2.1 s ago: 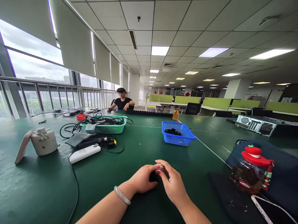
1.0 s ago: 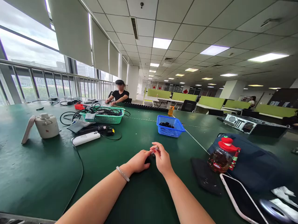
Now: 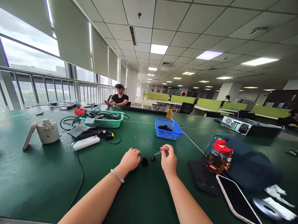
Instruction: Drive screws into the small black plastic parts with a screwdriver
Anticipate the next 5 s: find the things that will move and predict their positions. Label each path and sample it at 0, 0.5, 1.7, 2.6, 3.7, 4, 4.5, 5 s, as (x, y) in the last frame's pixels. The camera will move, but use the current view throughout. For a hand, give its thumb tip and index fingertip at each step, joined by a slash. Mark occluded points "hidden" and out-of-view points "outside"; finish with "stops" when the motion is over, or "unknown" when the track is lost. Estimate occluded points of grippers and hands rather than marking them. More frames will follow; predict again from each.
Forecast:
small black plastic housing: (145, 162) (144, 161) hidden hidden (103, 145) (103, 145) hidden hidden
small black plastic insert: (153, 158) (153, 158) (107, 144) (107, 142) (99, 140) hidden hidden hidden
left hand: (139, 155)/(142, 155) (146, 160)/(146, 151) (111, 146)/(107, 144) (109, 143)/(107, 140) (97, 138)/(99, 138) (102, 140)/(102, 141) (105, 140)/(104, 142) (103, 142)/(104, 142)
right hand: (163, 148)/(163, 147) (158, 151)/(157, 150) (164, 148)/(166, 147) (160, 149)/(162, 148) stops

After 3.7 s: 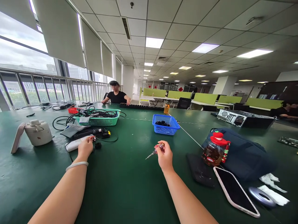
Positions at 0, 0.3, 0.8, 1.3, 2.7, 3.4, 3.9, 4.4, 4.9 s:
left hand: (91, 138)/(94, 138) (97, 139)/(97, 140) (101, 140)/(99, 141) (98, 142)/(100, 142) (98, 142)/(99, 141) (96, 143)/(99, 138) stops

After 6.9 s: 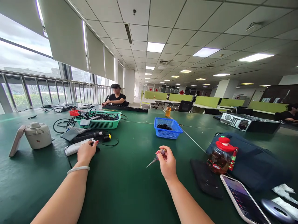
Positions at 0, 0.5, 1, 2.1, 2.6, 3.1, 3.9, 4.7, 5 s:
left hand: (97, 141)/(94, 144) (99, 143)/(95, 146) (99, 143)/(95, 146) (100, 142)/(96, 146) (100, 143)/(96, 147) (101, 143)/(97, 141) (96, 145)/(98, 142) stops

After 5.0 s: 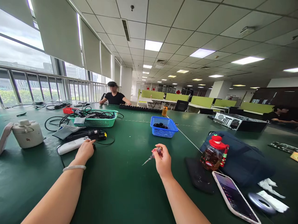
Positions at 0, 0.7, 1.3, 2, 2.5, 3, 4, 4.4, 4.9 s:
left hand: (91, 146)/(95, 141) (92, 147)/(98, 141) (94, 145)/(97, 142) (87, 155)/(87, 152) (84, 147)/(83, 145) (88, 144)/(91, 137) (99, 143)/(93, 147) (94, 148)/(92, 149) (93, 149)/(92, 149)

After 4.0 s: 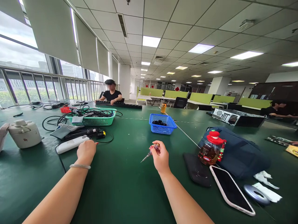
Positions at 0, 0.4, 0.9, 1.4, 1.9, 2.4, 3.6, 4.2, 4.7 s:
left hand: (97, 141)/(92, 145) (92, 146)/(90, 147) (92, 147)/(91, 147) (90, 145)/(93, 146) (95, 142)/(92, 137) (97, 142)/(95, 142) (95, 145)/(95, 138) (96, 144)/(95, 139) (99, 147)/(94, 141)

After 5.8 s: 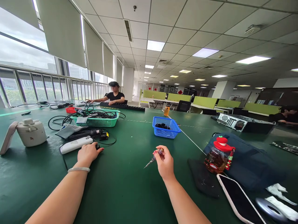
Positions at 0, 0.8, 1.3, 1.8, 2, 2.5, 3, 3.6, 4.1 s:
small clear-handled screwdriver: (154, 159) (157, 154) (153, 159) (152, 161) (151, 160) (138, 173) (153, 159) (151, 162) (142, 170)
small black plastic housing: (97, 146) (138, 158) (142, 161) (141, 161) (141, 159) (142, 160) (141, 159) (141, 160) (141, 157)
left hand: (102, 147)/(96, 143) (141, 163)/(138, 157) (144, 164)/(145, 156) (143, 163)/(146, 158) (143, 162)/(146, 157) (140, 162)/(145, 157) (142, 163)/(146, 156) (142, 162)/(146, 157) (140, 160)/(145, 156)
right hand: (155, 152)/(156, 149) (158, 149)/(158, 149) (153, 154)/(153, 164) (152, 154)/(151, 165) (150, 155)/(150, 166) (127, 184)/(132, 187) (156, 152)/(153, 163) (149, 157)/(148, 167) (134, 181)/(141, 180)

